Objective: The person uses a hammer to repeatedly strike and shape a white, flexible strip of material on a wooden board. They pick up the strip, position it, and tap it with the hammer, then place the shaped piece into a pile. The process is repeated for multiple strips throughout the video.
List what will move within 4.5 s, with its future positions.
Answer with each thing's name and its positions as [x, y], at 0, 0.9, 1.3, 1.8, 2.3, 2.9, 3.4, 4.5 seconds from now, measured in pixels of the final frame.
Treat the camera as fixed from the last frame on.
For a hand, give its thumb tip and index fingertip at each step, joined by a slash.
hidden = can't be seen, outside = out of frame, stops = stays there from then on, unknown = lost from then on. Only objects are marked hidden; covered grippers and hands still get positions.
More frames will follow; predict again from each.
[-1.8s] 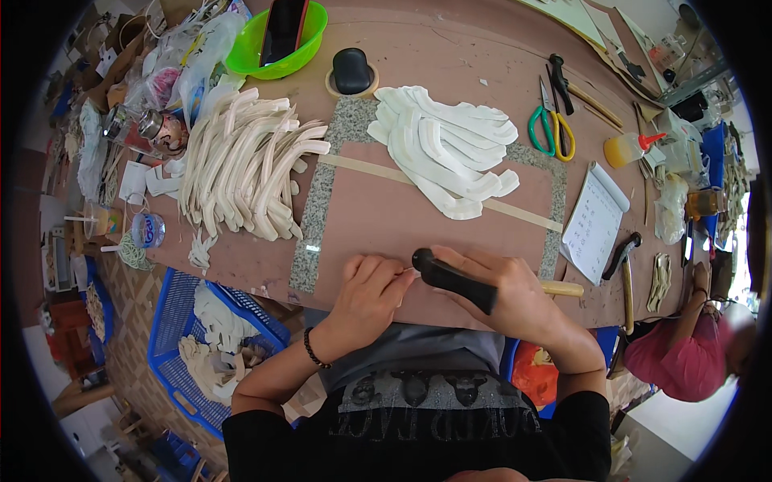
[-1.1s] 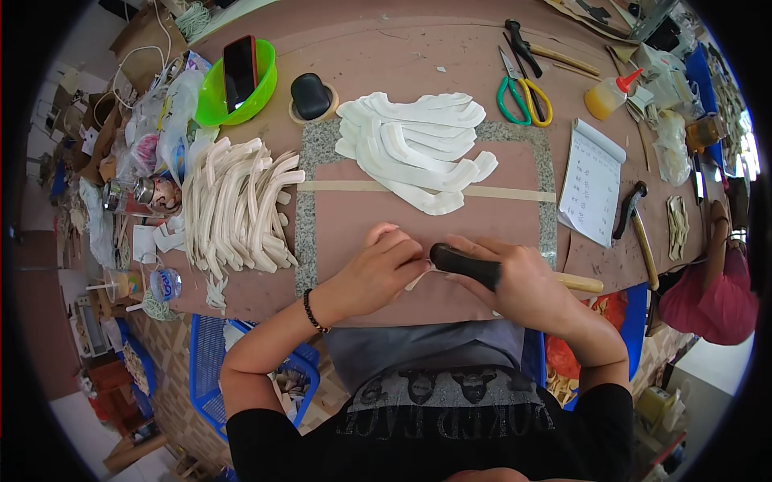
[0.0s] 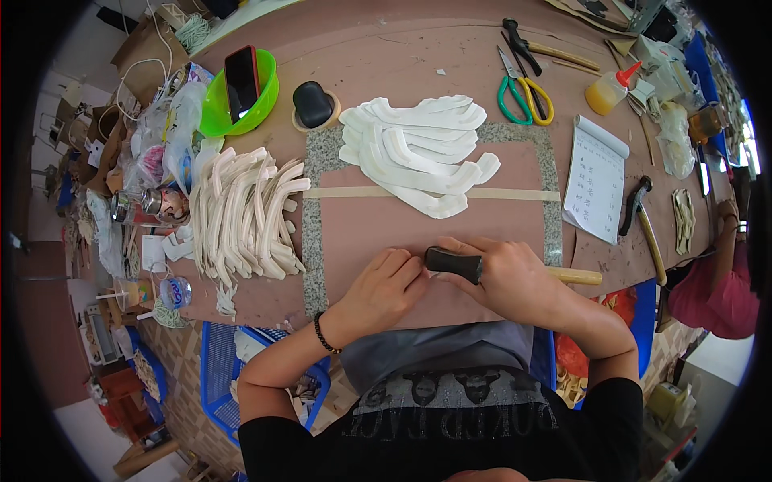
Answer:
black-headed hammer with wooden handle: [470, 266] [467, 262] [466, 268] [467, 266] [460, 264] [452, 279] [527, 223] [516, 244]
white curved strip: [432, 274] [425, 272] [428, 276] [426, 272] [424, 279] [419, 285] [481, 272] hidden
left hand: [415, 290]/[424, 273] [413, 283]/[411, 267] [415, 287]/[415, 278] [413, 295]/[418, 281] [423, 307]/[421, 288] [435, 320]/[425, 297] [460, 279]/[456, 265] [444, 188]/[435, 172]
right hand: [451, 280]/[442, 241] [446, 276]/[436, 238] [444, 280]/[433, 242] [449, 278]/[432, 240] [443, 284]/[422, 245] [445, 292]/[410, 256] [502, 242]/[501, 215] [491, 247]/[490, 222]

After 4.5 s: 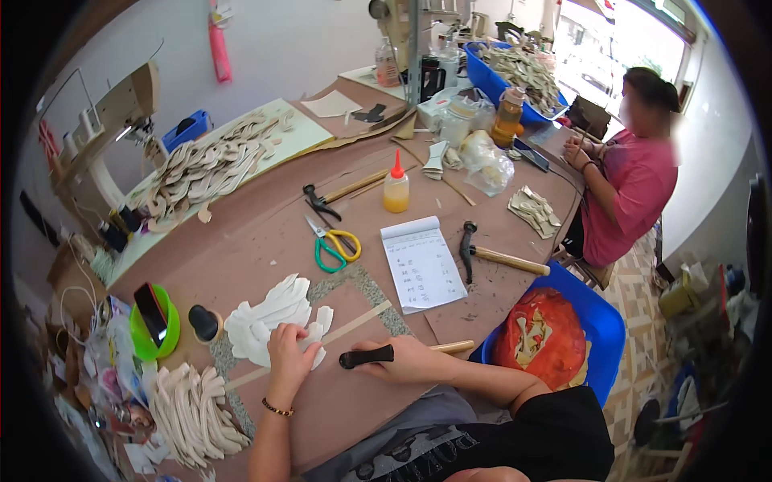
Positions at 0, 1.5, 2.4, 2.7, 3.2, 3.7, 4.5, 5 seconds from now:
black-headed hammer with wooden handle: [380, 354] [375, 342] [374, 368] [375, 367] [378, 374] [381, 365] [388, 362] [399, 348]
white curved strip: [297, 337] [306, 420] [308, 417] [308, 418] [312, 421] [329, 424] [344, 400] [361, 381]
left hand: [317, 345]/[303, 337] [353, 398]/[347, 396] [356, 408]/[349, 393] [356, 412]/[347, 396] [353, 421]/[347, 408] [353, 414]/[350, 407] [358, 402]/[353, 392] [376, 400]/[364, 379]
right hand: [361, 368]/[353, 352] [360, 367]/[348, 345] [361, 389]/[343, 365] [360, 387]/[338, 364] [366, 391]/[341, 370] [378, 378]/[347, 356] [382, 375]/[353, 353] [382, 367]/[361, 341]

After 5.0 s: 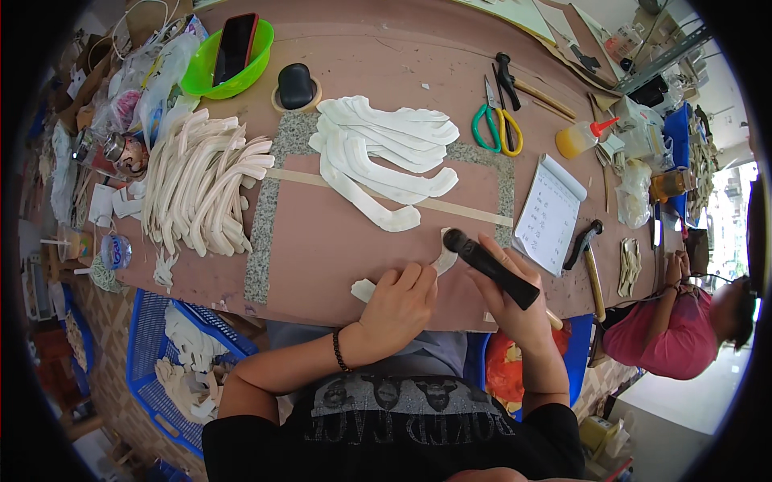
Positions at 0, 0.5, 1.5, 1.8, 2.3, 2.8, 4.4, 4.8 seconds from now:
black-headed hammer with wooden handle: [503, 277] [484, 292] [444, 319] [473, 306] [465, 326] [435, 308] [430, 310] [443, 293]
white curved strip: [432, 272] [420, 280] [411, 283] [440, 265] [433, 268] [432, 264] [430, 269] [398, 284]
left hand: [421, 299]/[430, 270] [402, 310]/[410, 279] [371, 313]/[385, 299] [402, 309]/[413, 291] [381, 313]/[394, 298] [370, 307]/[388, 293] [378, 319]/[384, 305] [374, 274]/[377, 252]
right hand: [468, 278]/[474, 238] [460, 292]/[458, 248] [438, 315]/[421, 268] [458, 305]/[452, 260] [444, 322]/[439, 273] [430, 311]/[428, 271] [400, 318]/[399, 276] [432, 299]/[424, 256]

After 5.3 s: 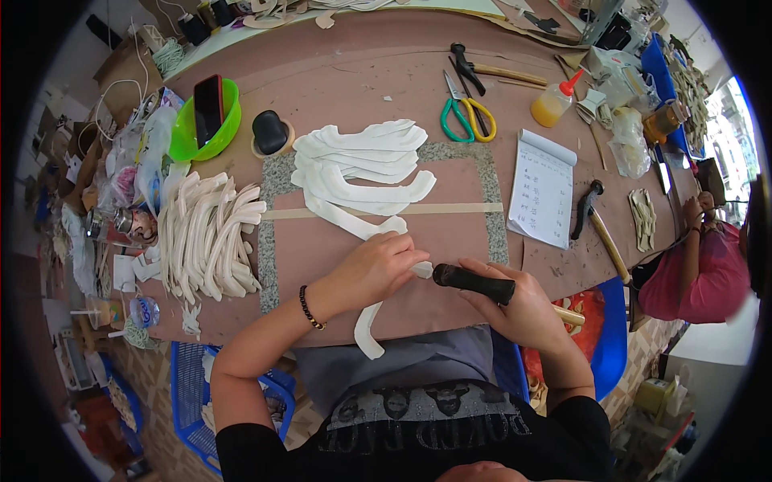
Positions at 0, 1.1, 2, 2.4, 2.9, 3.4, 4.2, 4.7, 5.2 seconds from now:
black-headed hammer with wooden handle: [490, 287] [474, 278] [475, 270] [456, 273] [449, 272] [445, 275] [457, 269] [457, 273] [471, 275]
white curved strip: [370, 307] [379, 323] [376, 322] [378, 328] [377, 327] [377, 326] [375, 305] [392, 289] [414, 278]
left hand: [409, 276]/[423, 261] [405, 292]/[418, 278] [399, 293]/[409, 277] [399, 290]/[402, 276] [395, 295]/[400, 284] [394, 302]/[397, 283] [397, 290]/[397, 278] [392, 300]/[398, 287] [397, 298]/[410, 276]
right hand: [478, 298]/[460, 255] [471, 291]/[449, 247] [450, 286]/[437, 240] [441, 287]/[423, 242] [437, 286]/[419, 242] [438, 289]/[414, 245] [436, 287]/[427, 248] [437, 286]/[421, 241] [455, 285]/[441, 243]

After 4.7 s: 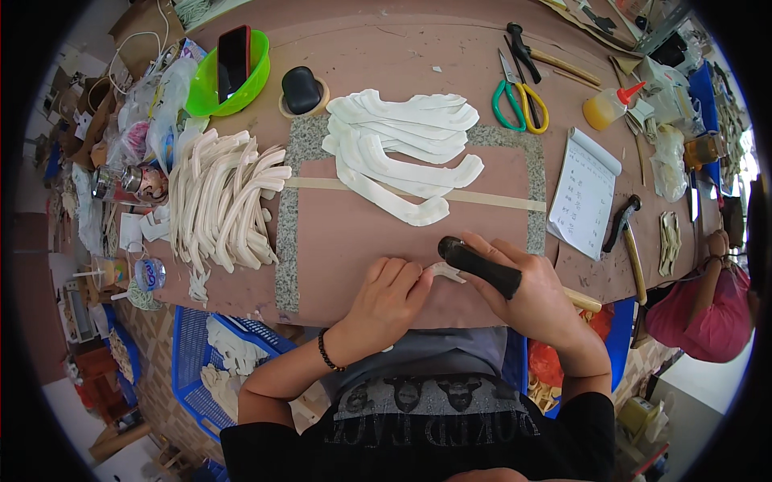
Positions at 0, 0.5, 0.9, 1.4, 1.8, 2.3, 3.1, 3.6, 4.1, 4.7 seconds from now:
black-headed hammer with wooden handle: [495, 274] [507, 278] [501, 281] [493, 262] [483, 285] [466, 289] [442, 291] [421, 286] [418, 279] [413, 279]
white curved strip: [420, 277] [444, 268] [440, 268] [424, 269] [414, 269] [399, 275] [389, 281] [379, 287] stops
left hand: [417, 289]/[426, 275] [423, 286]/[440, 265] [410, 296]/[430, 268] [398, 299]/[414, 269] [387, 304]/[403, 273] [378, 308]/[388, 278] [369, 297]/[379, 283] [368, 303]/[371, 286] [368, 299]/[364, 287] [368, 306]/[362, 291]
right hand: [470, 284]/[462, 234] [488, 285]/[483, 239] [484, 286]/[474, 237] [472, 283]/[460, 234] [460, 288]/[440, 240] [444, 295]/[417, 247] [445, 304]/[404, 253] [419, 298]/[388, 255] [411, 293]/[385, 257] [411, 293]/[378, 256]

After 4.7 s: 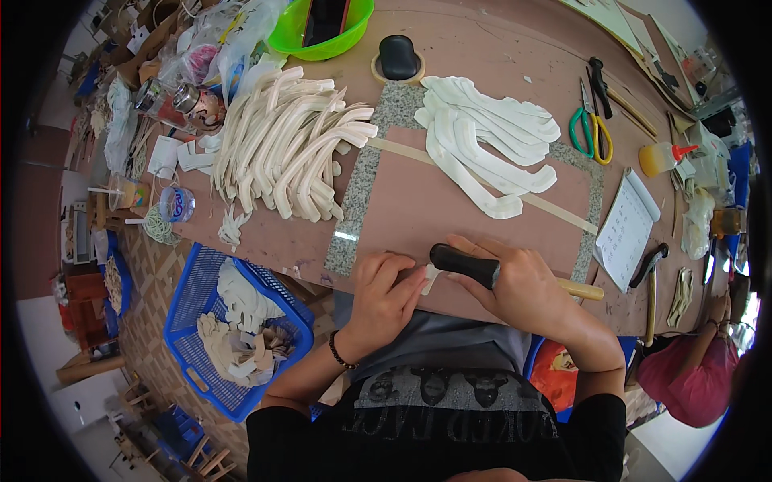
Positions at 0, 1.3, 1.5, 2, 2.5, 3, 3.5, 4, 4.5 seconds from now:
black-headed hammer with wooden handle: [479, 268] [508, 269] [508, 264] [500, 270] [496, 278] [492, 260] [571, 250] [570, 260] [540, 230]
white curved strip: [433, 271] [457, 264] [463, 265] [448, 265] [444, 268] [442, 270] [421, 206] hidden hidden
white curved strip: [467, 184] [467, 184] [467, 184] [467, 184] [467, 184] [467, 184] [467, 184] [460, 183] [437, 210]
small bunch of white curved strips: [491, 166] [491, 166] [491, 166] [491, 166] [491, 166] [491, 166] [491, 166] [493, 165] [486, 189]
left hand: [418, 286]/[418, 270] [431, 275]/[437, 265] [434, 276]/[446, 262] [429, 285]/[440, 265] [444, 308]/[440, 280] [449, 300]/[446, 283] [378, 226]/[366, 219] [502, 212]/[495, 201] [480, 253]/[474, 242]
right hand: [471, 280]/[451, 237] [484, 278]/[473, 231] [491, 277]/[483, 233] [487, 275]/[470, 229] [478, 281]/[458, 229] [470, 279]/[465, 236] [546, 259]/[550, 231] [543, 262]/[549, 233] [517, 235]/[524, 199]

